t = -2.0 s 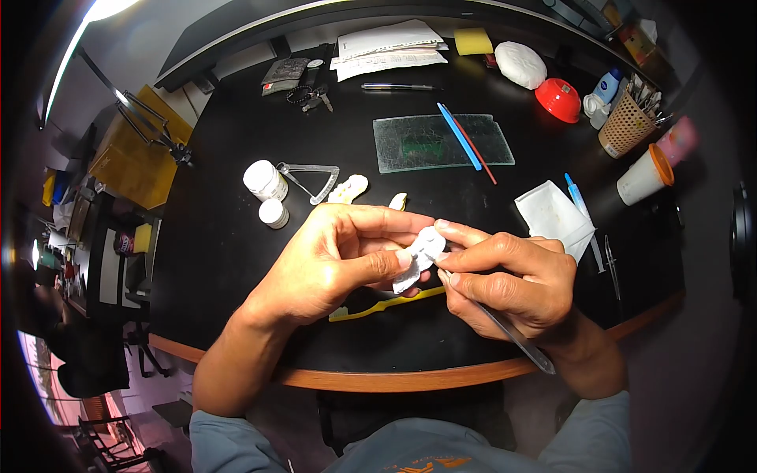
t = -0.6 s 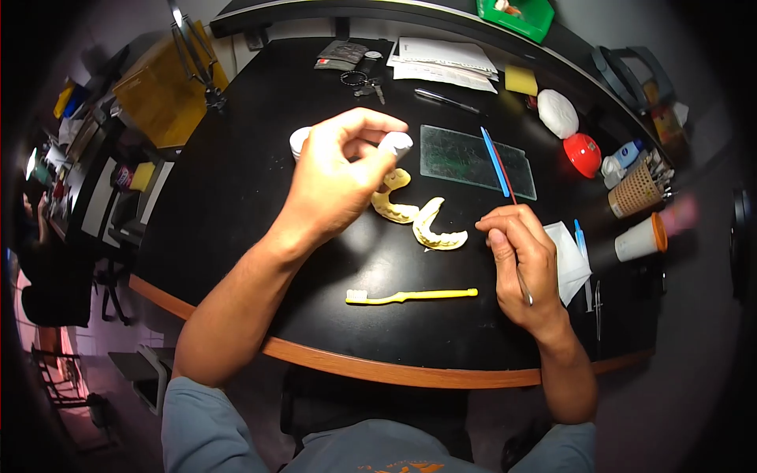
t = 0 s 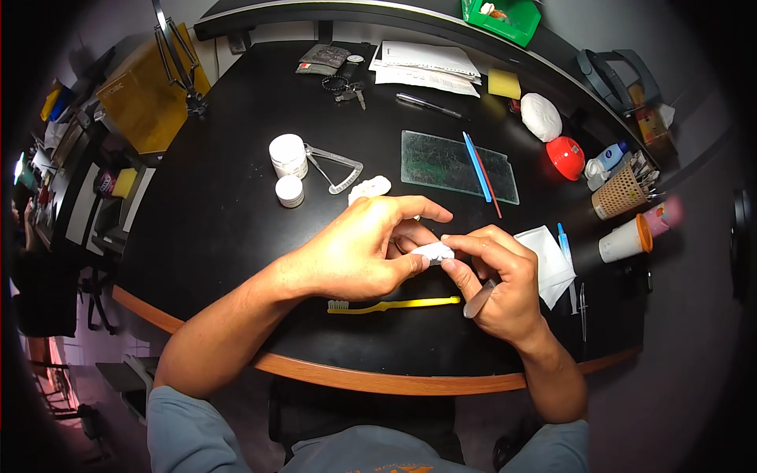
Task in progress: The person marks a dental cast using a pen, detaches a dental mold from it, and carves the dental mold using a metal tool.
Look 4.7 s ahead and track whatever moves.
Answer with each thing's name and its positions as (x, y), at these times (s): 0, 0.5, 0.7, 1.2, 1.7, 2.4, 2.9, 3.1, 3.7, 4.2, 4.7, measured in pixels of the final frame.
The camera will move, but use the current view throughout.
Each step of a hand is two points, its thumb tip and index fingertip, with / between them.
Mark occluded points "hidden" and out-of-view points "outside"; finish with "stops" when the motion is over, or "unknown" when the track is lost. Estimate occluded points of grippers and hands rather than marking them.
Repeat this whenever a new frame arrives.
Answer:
white dental mold: (433, 253) (435, 253) (431, 254) (430, 256) (444, 246) (454, 240) (455, 239) (457, 241) (461, 247) stops
metal scalpel: (480, 298) (478, 297) (476, 298) (472, 301) (488, 297) (499, 297) (499, 295) (500, 297) (503, 303) stops
yellow dental cast: (369, 190) (369, 190) (369, 190) (371, 198) (398, 185) (437, 217) (438, 219) stops
left hand: (428, 263)/(443, 223) (418, 232)/(433, 198) (337, 152)/(343, 138) (364, 194)/(352, 188) (381, 183)/(383, 170) (416, 224)/(428, 205) (418, 224)/(430, 208) (422, 220)/(425, 209) (432, 222)/(432, 216) stops
right hand: (444, 263)/(448, 239) (444, 266)/(451, 242) (446, 266)/(454, 243) (444, 271)/(451, 247) (456, 260)/(468, 235) (466, 255)/(479, 228) (463, 257)/(480, 224) (462, 261)/(481, 228) stops

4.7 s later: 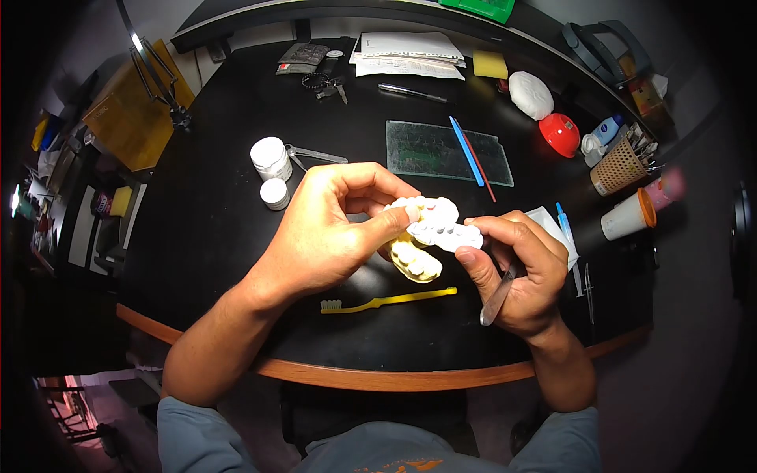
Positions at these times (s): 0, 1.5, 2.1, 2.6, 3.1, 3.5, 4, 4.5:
yellow dental cast: (422, 214) (425, 207) (425, 208) (429, 213) (429, 212) (428, 211) (392, 189) (352, 229)
left hand: (414, 215)/(417, 204) (420, 225)/(422, 196) (420, 223)/(425, 198) (419, 224)/(418, 202) (416, 227)/(418, 206) (422, 230)/(421, 205) (391, 190)/(388, 172) (349, 221)/(345, 214)

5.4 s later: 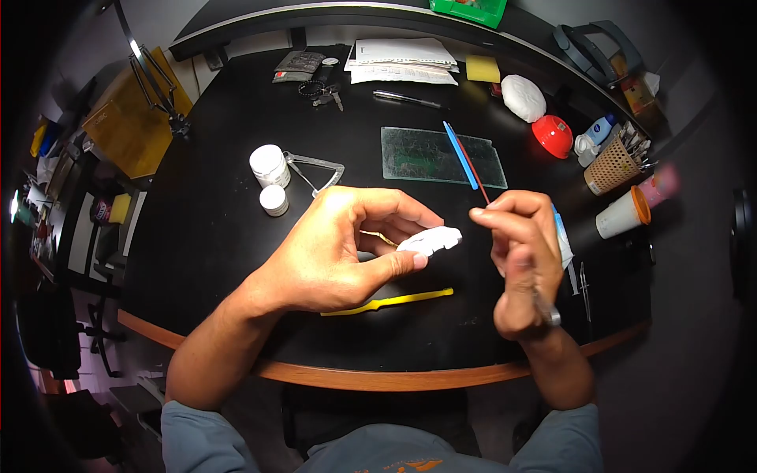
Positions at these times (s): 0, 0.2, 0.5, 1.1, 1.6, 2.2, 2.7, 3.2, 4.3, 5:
white dental mold: (429, 241) (423, 228) (424, 230) (421, 227) (422, 230) (421, 233) (419, 235) (414, 240) stops
metal scalpel: (542, 303) (535, 279) (520, 278) (498, 283) (493, 295) (493, 299) (492, 299) (492, 303) stops
left hand: (423, 263)/(437, 226) (423, 251)/(425, 214) (424, 253)/(425, 216) (423, 249)/(420, 216) (423, 254)/(423, 218) (424, 254)/(424, 221) (420, 253)/(422, 222) (417, 255)/(418, 227) stops
right hand: (506, 257)/(478, 215) (618, 280)/(502, 234) (594, 305)/(488, 245) (451, 258)/(461, 245) (454, 263)/(460, 261) (454, 264)/(458, 264) (453, 269)/(456, 269) stops

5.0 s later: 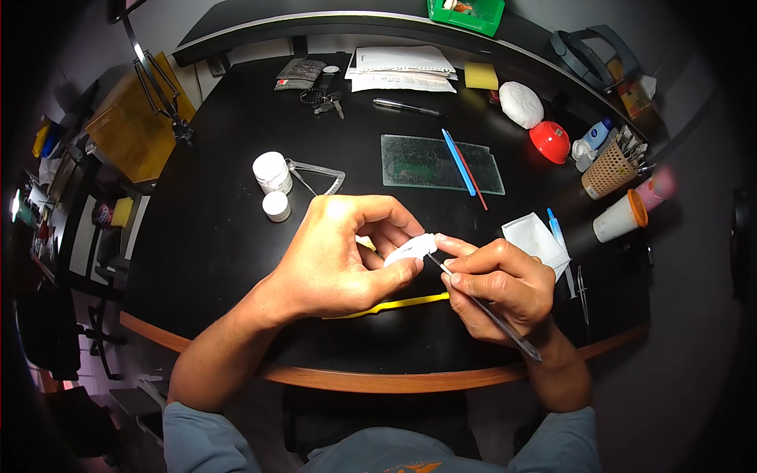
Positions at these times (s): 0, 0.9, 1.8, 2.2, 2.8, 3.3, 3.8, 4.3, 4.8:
right hand: (449, 276)/(450, 277) (450, 276)/(457, 277) (453, 275)/(455, 278) (457, 276)/(468, 279) stops

